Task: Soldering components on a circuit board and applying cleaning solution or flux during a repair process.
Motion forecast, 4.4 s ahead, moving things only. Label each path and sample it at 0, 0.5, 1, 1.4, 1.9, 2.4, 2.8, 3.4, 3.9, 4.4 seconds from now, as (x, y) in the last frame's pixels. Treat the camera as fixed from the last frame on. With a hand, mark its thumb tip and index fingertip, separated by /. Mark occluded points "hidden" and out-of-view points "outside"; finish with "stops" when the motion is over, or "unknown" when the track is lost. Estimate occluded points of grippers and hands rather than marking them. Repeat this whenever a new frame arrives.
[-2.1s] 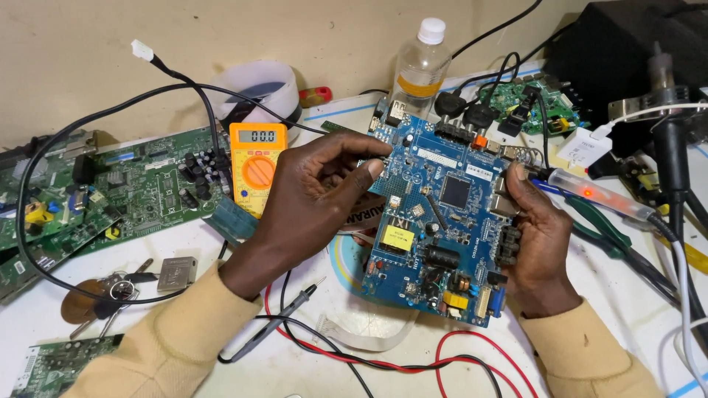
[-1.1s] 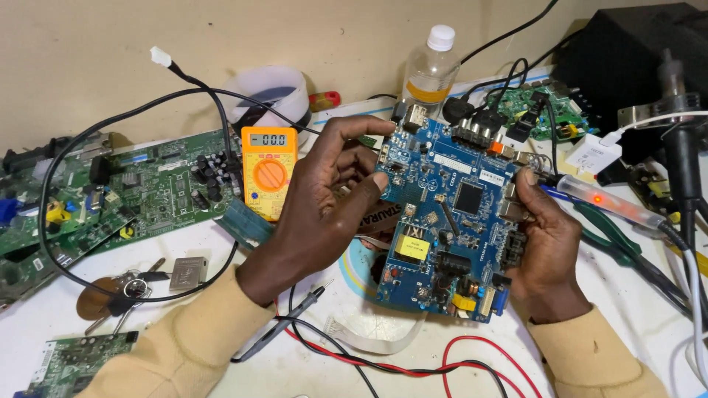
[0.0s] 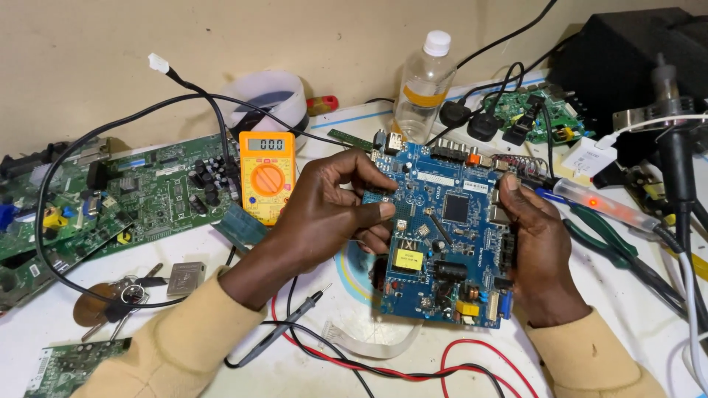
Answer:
blue circuit board: (442, 232) (447, 224) (462, 167) (464, 159) (411, 214) (417, 207) (414, 206) (411, 209) (434, 196) (475, 165)
soldering iron with clear handle: (587, 199) (587, 199) (587, 199) (587, 199) (657, 215) (691, 234) (639, 234) (530, 256) (568, 257) (661, 228)
small solder wire spool: hidden hidden hidden hidden hidden hidden hidden (330, 201) (341, 183) (373, 202)
left hand: (397, 208)/(391, 192) (390, 194)/(393, 174) (404, 175)/(399, 139) (357, 200)/(419, 149) (399, 243)/(429, 225) (388, 247)/(410, 223) (345, 226)/(356, 176) (332, 209)/(324, 197) (388, 176)/(375, 178) (435, 212)/(421, 214)
right hand: (506, 177)/(486, 176) (515, 171)/(487, 176) (548, 181)/(547, 202) (531, 201)/(510, 208) (656, 194)/(628, 186) (652, 201)/(668, 207) (610, 207)/(616, 211) (453, 288)/(465, 219) (487, 234)/(509, 207) (571, 210)/(613, 183)

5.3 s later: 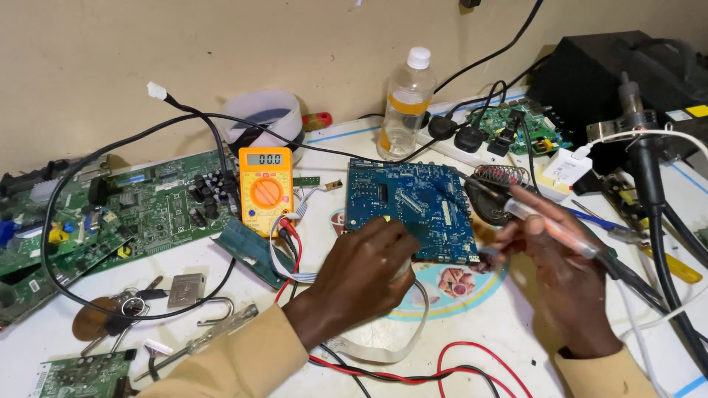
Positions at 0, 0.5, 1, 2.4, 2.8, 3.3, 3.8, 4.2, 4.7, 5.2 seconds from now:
soldering iron with clear handle: (537, 221) (560, 244) (554, 245) (547, 249) stops
right hand: (530, 227)/(517, 191) (556, 229)/(552, 241) (548, 228)/(546, 245) (542, 227)/(550, 250) (537, 227)/(542, 245) (536, 225)/(533, 243) (537, 225)/(536, 243) (536, 224)/(538, 243) (537, 225)/(539, 240) (539, 225)/(522, 238)

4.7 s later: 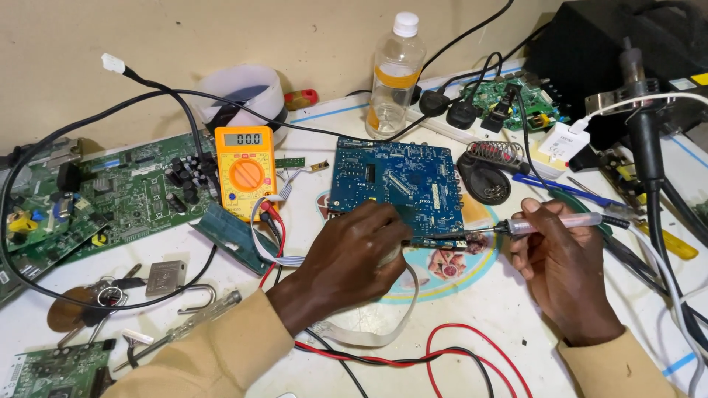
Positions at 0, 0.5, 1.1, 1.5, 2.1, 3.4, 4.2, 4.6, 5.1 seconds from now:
soldering iron with clear handle: (535, 223) (535, 225) (535, 224) (533, 218) (530, 202) stops
right hand: (529, 203)/(531, 218) (530, 203)/(514, 216) (531, 200)/(516, 216) (529, 194)/(530, 217) (523, 181)/(530, 195) stops

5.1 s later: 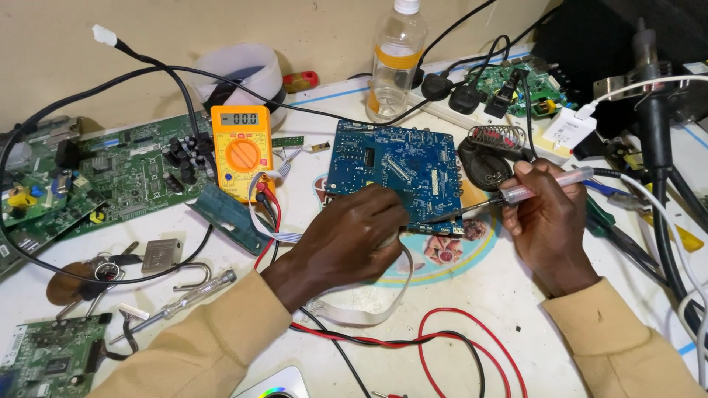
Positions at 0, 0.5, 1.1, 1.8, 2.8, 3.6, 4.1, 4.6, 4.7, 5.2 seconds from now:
soldering iron with clear handle: (529, 188) (527, 188) (527, 189) (530, 189) (538, 175) (535, 200) stops
small solder wire spool: hidden hidden (382, 228) (380, 223) (391, 202) (392, 218) stops
left hand: (399, 234)/(405, 227) (400, 237)/(407, 226) (399, 230)/(400, 218) (396, 225)/(400, 207) (401, 202)/(401, 198) (404, 214)/(412, 211) (404, 217)/(402, 211) stops
right hand: (522, 165)/(525, 180) (520, 165)/(526, 181) (523, 164)/(525, 181) (525, 162)/(524, 181) (540, 149)/(521, 164) (515, 181)/(517, 194) (514, 179)/(520, 198) stops

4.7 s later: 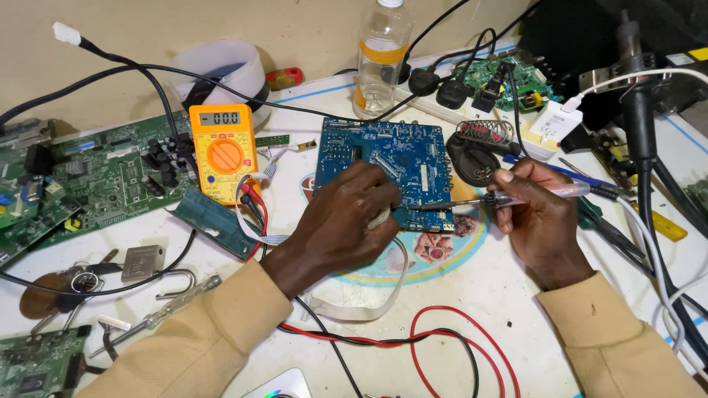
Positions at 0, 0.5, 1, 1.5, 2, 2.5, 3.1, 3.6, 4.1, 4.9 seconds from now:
small solder wire spool: (378, 218) (381, 219) (381, 219) (382, 219) (382, 219) (381, 218) (383, 218) (385, 218) (386, 217) (320, 210)
left hand: (394, 216)/(394, 209) (395, 217)/(394, 211) (396, 217)/(395, 211) (397, 217)/(395, 211) (397, 216)/(395, 211) (396, 216)/(394, 213) (397, 215)/(395, 212) (398, 215)/(396, 213) (399, 216)/(395, 215) (359, 217)/(342, 211)
right hand: (503, 175)/(513, 193) (503, 173)/(512, 192) (502, 173)/(512, 190) (502, 175)/(510, 192) (501, 214)/(506, 195) (495, 213)/(504, 196) (496, 211)/(505, 194) (490, 209)/(504, 198) (490, 194)/(513, 199) (494, 192)/(508, 195)

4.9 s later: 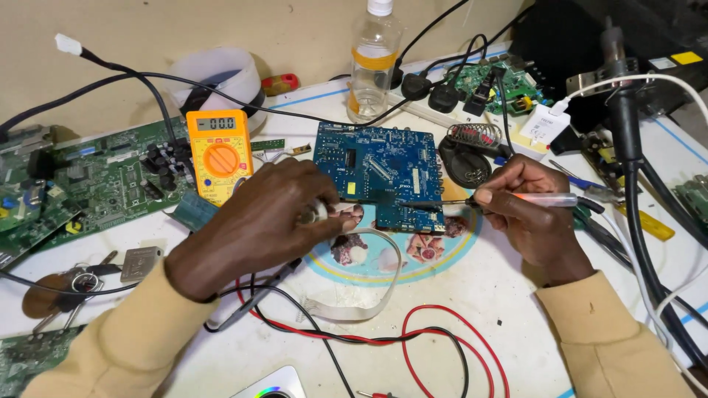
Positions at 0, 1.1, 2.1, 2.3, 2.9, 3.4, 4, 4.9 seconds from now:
soldering iron with clear handle: (514, 200) (546, 198) (491, 276) (540, 255) (562, 215) (511, 169) (435, 177) (483, 169)
small solder wire spool: (311, 211) (287, 206) (287, 206) (287, 206) (291, 205) (292, 201) (353, 202) hidden
curled sandpaper piece, teal and brown: (193, 211) (394, 287) (381, 273) (383, 274) (367, 295) stops
left hand: (347, 218)/(331, 212) (401, 285)/(410, 243) (370, 316)/(396, 239) (370, 318)/(402, 247) (314, 238)/(337, 195) (300, 216)/(297, 178) (372, 190)/(375, 187) (444, 333)/(450, 311)
right hand: (479, 194)/(493, 196) (532, 191)/(534, 191) (472, 287)/(478, 272) (502, 272)/(507, 263) (540, 210)/(546, 202) (485, 146)/(480, 151) (398, 221)/(407, 158) (456, 164)/(453, 155)

